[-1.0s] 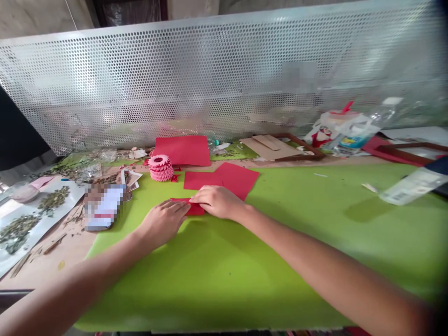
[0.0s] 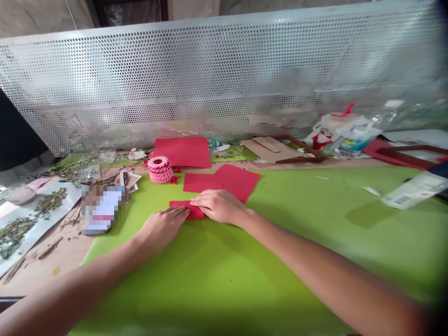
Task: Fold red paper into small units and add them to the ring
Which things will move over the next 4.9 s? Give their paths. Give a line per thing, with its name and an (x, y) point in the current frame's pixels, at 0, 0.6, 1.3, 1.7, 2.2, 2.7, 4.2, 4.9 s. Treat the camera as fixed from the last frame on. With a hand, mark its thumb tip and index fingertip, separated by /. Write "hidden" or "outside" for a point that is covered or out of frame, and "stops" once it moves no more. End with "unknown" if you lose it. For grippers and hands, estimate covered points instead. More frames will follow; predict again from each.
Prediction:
red paper piece: (188, 209) (187, 209) (186, 209) (182, 209) (185, 208) (186, 209) (194, 193) (190, 202)
left hand: (176, 220)/(189, 212) (194, 233)/(190, 211) (186, 242)/(186, 214) (185, 244)/(185, 215) (195, 246)/(193, 214) (169, 233)/(177, 217) (165, 186)/(168, 181) (176, 197)/(181, 202)
right hand: (199, 205)/(190, 204) (200, 204)/(190, 201) (194, 215)/(190, 212) (188, 227)/(184, 213) (192, 230)/(199, 227) (201, 224)/(204, 225) (204, 195)/(204, 198) (206, 196)/(206, 203)

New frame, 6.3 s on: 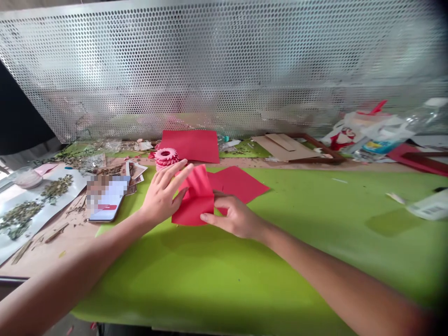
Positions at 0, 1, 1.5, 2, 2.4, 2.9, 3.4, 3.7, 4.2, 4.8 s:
red paper piece: (195, 198) (201, 206) (199, 189) (205, 202) (201, 188) (201, 200) (189, 187) (191, 191) (190, 189) (194, 198)
red paper strip: (215, 181) (215, 181) (215, 181) (215, 181) (215, 181) (215, 181) (215, 181) (215, 181) (210, 174) (217, 171)
square red paper sheet: (240, 185) (240, 185) (240, 185) (240, 185) (240, 185) (240, 185) (240, 185) (240, 185) (249, 180) (249, 174)
left hand: (183, 188)/(196, 170) (198, 211)/(194, 200) (178, 182)/(180, 182) (198, 200)/(200, 201) (168, 177)/(173, 177) (190, 195)/(195, 199) (177, 183)/(181, 184) (181, 184)/(182, 187) (178, 183)/(179, 185) (182, 188)/(185, 184)
right hand: (200, 214)/(200, 217) (205, 207)/(203, 204) (215, 192)/(211, 192) (205, 202)/(204, 205) (215, 192)/(211, 195) (208, 197)/(204, 199) (206, 200)/(203, 190) (211, 188)/(215, 192) (218, 186)/(216, 176) (202, 202)/(202, 204)

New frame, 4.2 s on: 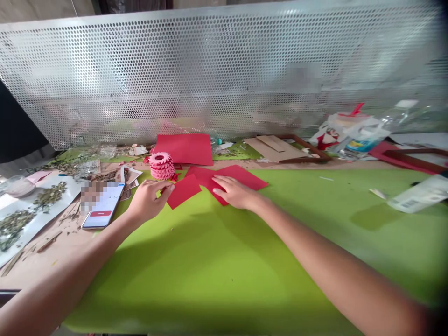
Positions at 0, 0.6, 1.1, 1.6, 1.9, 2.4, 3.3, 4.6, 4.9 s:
red paper piece: (184, 191) (188, 200) (194, 195) (190, 205) (191, 204) (190, 204) (190, 204) (175, 202) (177, 202)
left hand: (172, 186)/(174, 188) (176, 191)/(179, 186) (171, 192)/(185, 187) (176, 211)/(183, 202) (179, 205)/(187, 193) (181, 205)/(187, 193) (185, 208)/(188, 193) (178, 214)/(176, 187) (181, 212)/(180, 191)
right hand: (212, 188)/(210, 178) (196, 203)/(196, 206) (201, 201)/(209, 201) (200, 208)/(194, 194) (201, 206)/(193, 193) (197, 204)/(189, 193) (195, 204)/(188, 192) (206, 198)/(196, 186) (200, 205)/(190, 192)

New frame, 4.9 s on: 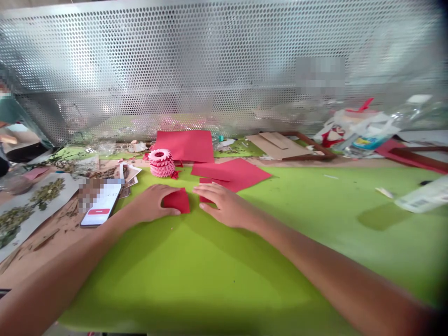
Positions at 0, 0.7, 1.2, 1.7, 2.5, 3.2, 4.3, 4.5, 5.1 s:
red paper piece: (177, 201) (194, 210) (188, 199) (190, 200) (190, 201) (190, 200) (196, 191) (196, 193) (178, 178)
small red paper rectangle: (206, 194) (211, 182) stops
left hand: (181, 211)/(180, 189) (188, 216)/(198, 189) (188, 198)/(188, 196) (184, 193)/(186, 192) (184, 193)/(186, 192) (183, 193)/(186, 189) (190, 200)/(189, 202) (190, 203)/(189, 206) (179, 187)/(175, 192)
right hand: (200, 203)/(191, 190) (193, 201)/(189, 194) (196, 198)/(194, 189) (197, 197)/(194, 191) (199, 193)/(194, 194) (188, 209)/(191, 215) (195, 200)/(200, 209) (194, 204)/(195, 208) (204, 189)/(204, 189)

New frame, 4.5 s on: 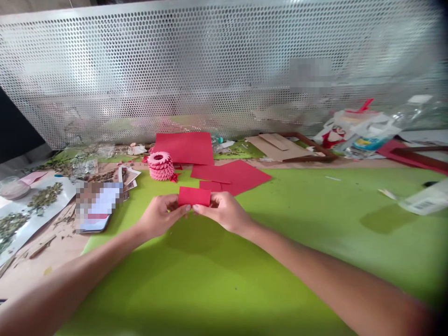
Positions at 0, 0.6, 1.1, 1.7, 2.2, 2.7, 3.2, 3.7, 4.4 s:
red paper piece: (195, 196) (176, 181) (193, 199) (193, 205) (194, 199) (192, 203) (189, 196) (194, 193) (195, 206)
left hand: (189, 207)/(188, 210) (177, 190)/(174, 195) (178, 190)/(177, 196) (187, 203)/(189, 206) (177, 192)/(180, 188) (183, 198)/(187, 201) (178, 194)/(181, 197) (174, 192)/(178, 181) (180, 202)/(189, 191)
right hand: (193, 207)/(195, 212) (203, 192)/(203, 192) (203, 197)/(199, 198) (195, 201)/(194, 203) (201, 194)/(200, 195) (199, 198)/(198, 199) (198, 203)/(195, 195) (199, 193)/(206, 203) (193, 210)/(211, 212)

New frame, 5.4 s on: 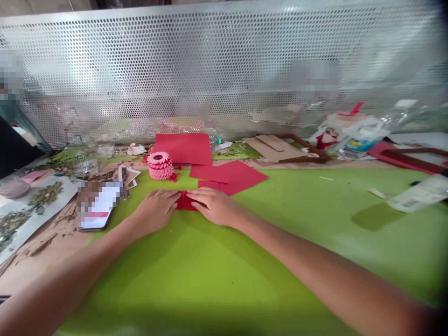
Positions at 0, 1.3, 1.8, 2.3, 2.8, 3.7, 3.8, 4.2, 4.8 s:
red paper piece: (185, 201) (186, 201) (184, 201) (184, 200) (179, 201) (179, 199) (179, 200) (177, 200) (176, 194)
left hand: (175, 203)/(182, 196) (179, 205)/(184, 195) (175, 206)/(181, 194) (174, 206)/(181, 194) (174, 204)/(181, 194) (178, 206)/(182, 192) (178, 206)/(182, 192) (177, 205)/(180, 190) (183, 207)/(180, 190)

